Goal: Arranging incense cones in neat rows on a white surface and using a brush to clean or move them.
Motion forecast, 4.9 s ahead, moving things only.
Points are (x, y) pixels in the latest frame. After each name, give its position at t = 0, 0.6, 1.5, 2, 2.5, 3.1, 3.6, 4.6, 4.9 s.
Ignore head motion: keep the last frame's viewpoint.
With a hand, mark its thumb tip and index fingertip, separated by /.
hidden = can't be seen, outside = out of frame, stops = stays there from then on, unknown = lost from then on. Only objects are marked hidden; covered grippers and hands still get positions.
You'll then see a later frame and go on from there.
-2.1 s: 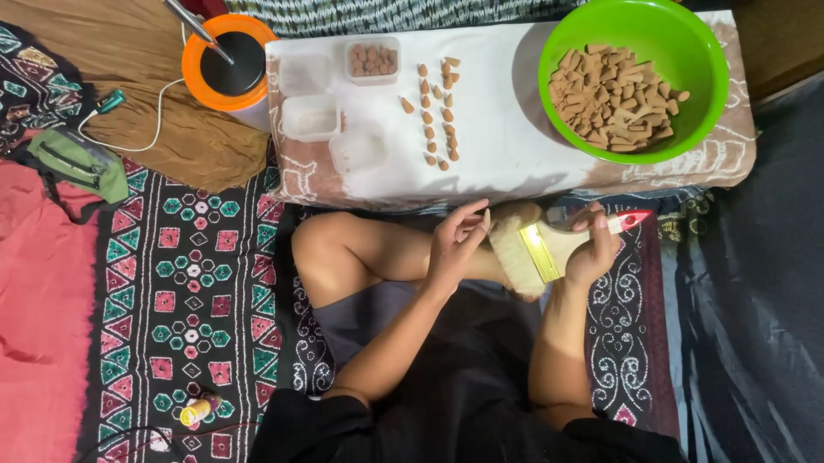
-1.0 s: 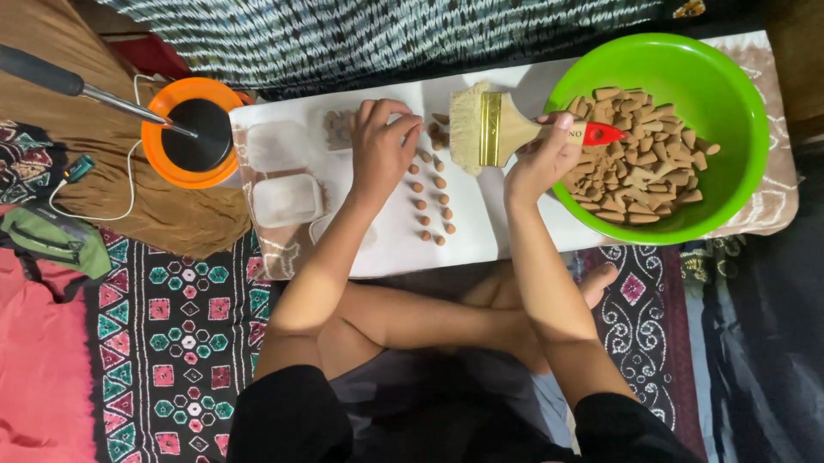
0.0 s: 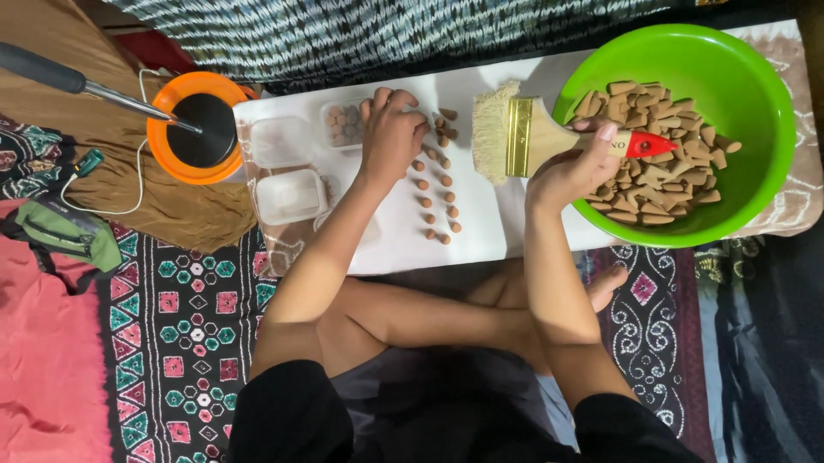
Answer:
wide paintbrush with red-tipped handle: (542, 138) (604, 163) (770, 213) (760, 218) (696, 222) (590, 278) (553, 284) (576, 302) (589, 318)
small brown incense cone: hidden hidden hidden hidden (640, 180) (521, 258) (479, 278) (499, 288) (508, 284)
left hand: (425, 126)/(422, 129) (440, 119)/(436, 112) (600, 121)/(620, 101) (647, 107)/(627, 109) (642, 189)/(637, 165) (520, 262)/(515, 247) (480, 287)/(476, 271) (499, 299)/(493, 284) (507, 294)/(503, 278)
right hand: (615, 129)/(582, 133) (689, 161)/(644, 161) outside/(790, 243) outside/(788, 240) (763, 246)/(731, 228) (649, 270)/(644, 272) (608, 287)/(596, 284) (638, 308)/(616, 306) (652, 318)/(629, 319)

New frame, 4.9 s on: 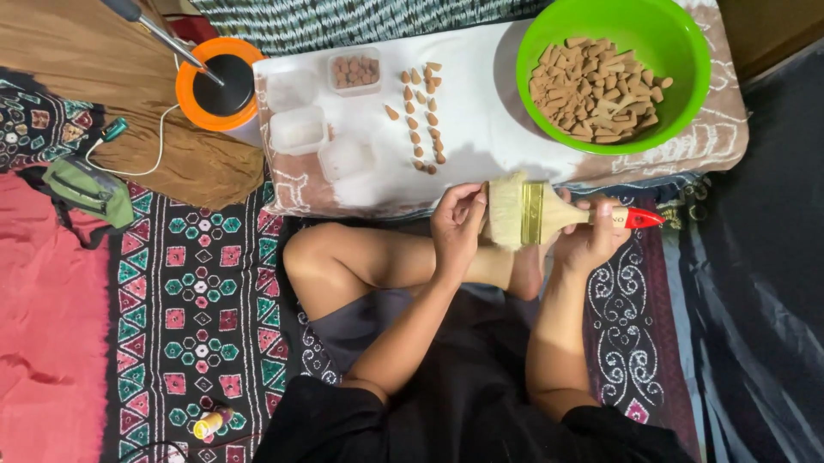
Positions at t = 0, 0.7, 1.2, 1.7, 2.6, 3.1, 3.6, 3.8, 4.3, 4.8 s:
wide paintbrush with red-tipped handle: (554, 213) (551, 213) (540, 217) (550, 224) (545, 208) (549, 229) (550, 243) (549, 224) (562, 216) (569, 242)
small brown incense cone: (484, 189) (479, 192) (455, 202) (468, 204) (468, 203) (474, 207) (477, 204) (479, 206) (484, 208) (479, 213)
left hand: (484, 197)/(480, 185) (481, 201)/(477, 187) (452, 211)/(453, 201) (466, 210)/(465, 200) (465, 211)/(463, 200) (473, 213)/(471, 204) (475, 212)/(474, 202) (477, 214)/(476, 205) (484, 215)/(482, 205) (481, 216)/(471, 202)
right hand: (605, 202)/(587, 209) (601, 204)/(588, 210) (599, 212)/(586, 216) (610, 217)/(588, 221) (603, 219)/(579, 215) (610, 221)/(586, 225) (602, 222)/(583, 232) (600, 213)/(581, 221) (616, 214)/(595, 217) (622, 217)/(602, 229)

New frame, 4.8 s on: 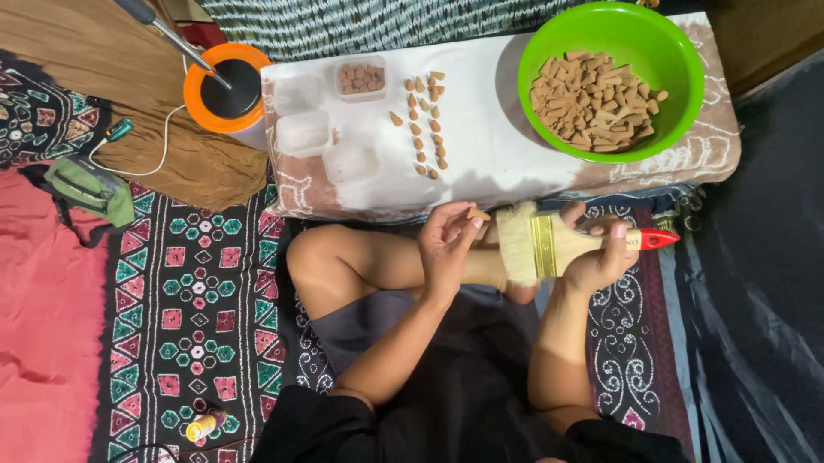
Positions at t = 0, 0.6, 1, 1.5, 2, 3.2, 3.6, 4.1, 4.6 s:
wide paintbrush with red-tipped handle: (566, 244) (555, 238) (553, 222) (555, 232) (553, 243) (560, 224) (555, 238) (565, 224) (562, 245)

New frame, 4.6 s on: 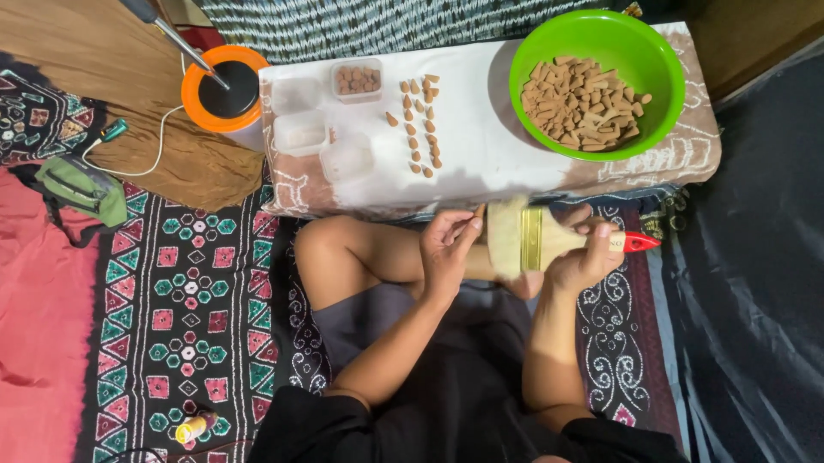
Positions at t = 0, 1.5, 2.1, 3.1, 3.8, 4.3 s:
wide paintbrush with red-tipped handle: (554, 239) (536, 223) (538, 217) (505, 141) (507, 144) (539, 131)
small brown incense cone: (480, 212) (470, 204) (460, 200) (417, 116) hidden hidden
left hand: (479, 220)/(471, 213) (468, 215)/(463, 203) (460, 212)/(456, 192) (414, 119)/(417, 117) (414, 125)/(416, 129) (436, 92)/(432, 74)
right hand: (603, 220)/(588, 233) (581, 209)/(562, 217) (581, 210)/(566, 215) (540, 125)/(542, 133) (547, 121)/(546, 131) (585, 107)/(575, 119)

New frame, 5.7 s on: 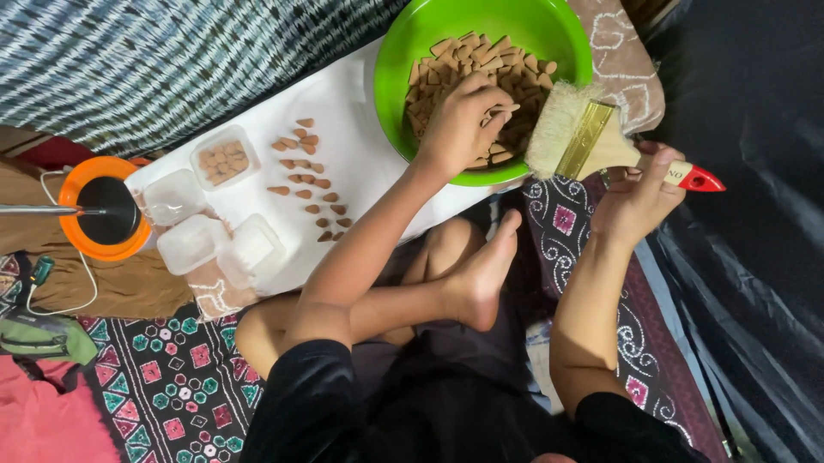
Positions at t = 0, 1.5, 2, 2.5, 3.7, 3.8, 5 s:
wide paintbrush with red-tipped handle: (605, 147) (440, 262) (415, 279) (443, 279) (460, 284) (468, 280) (454, 266)
small brown incense cone: (510, 109) (371, 277) (361, 268) (360, 280) (372, 285) (375, 284) (385, 291)
left hand: (508, 113)/(508, 104) (370, 286)/(368, 272) (370, 279)/(359, 264) (365, 293)/(356, 279) (373, 297)/(368, 285) (377, 297)/(371, 285) (386, 297)/(381, 286)
right hand: (669, 153)/(656, 153) (472, 245)/(476, 254) (442, 273)/(439, 271) (473, 255)/(471, 262) (487, 253)/(487, 261) (499, 249)/(494, 256) (482, 249)/(485, 255)

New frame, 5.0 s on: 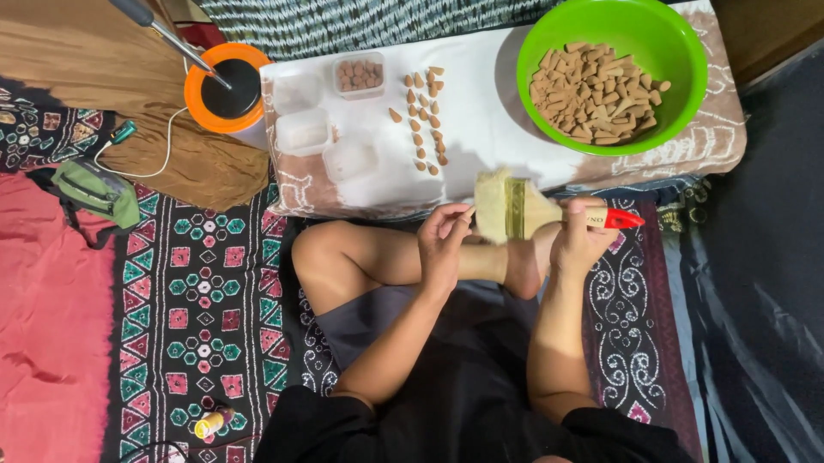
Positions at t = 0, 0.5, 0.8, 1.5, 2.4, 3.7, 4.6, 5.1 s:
wide paintbrush with red-tipped handle: (537, 210) (544, 218) (540, 207) (538, 225) (553, 233) (556, 231) (551, 220) (559, 230)
right hand: (571, 198)/(568, 207) (584, 201)/(578, 213) (582, 201)/(573, 207) (577, 197)/(572, 208) (587, 199)/(578, 215) (596, 205)/(582, 212) (606, 217)/(579, 217) (611, 217)/(589, 215)

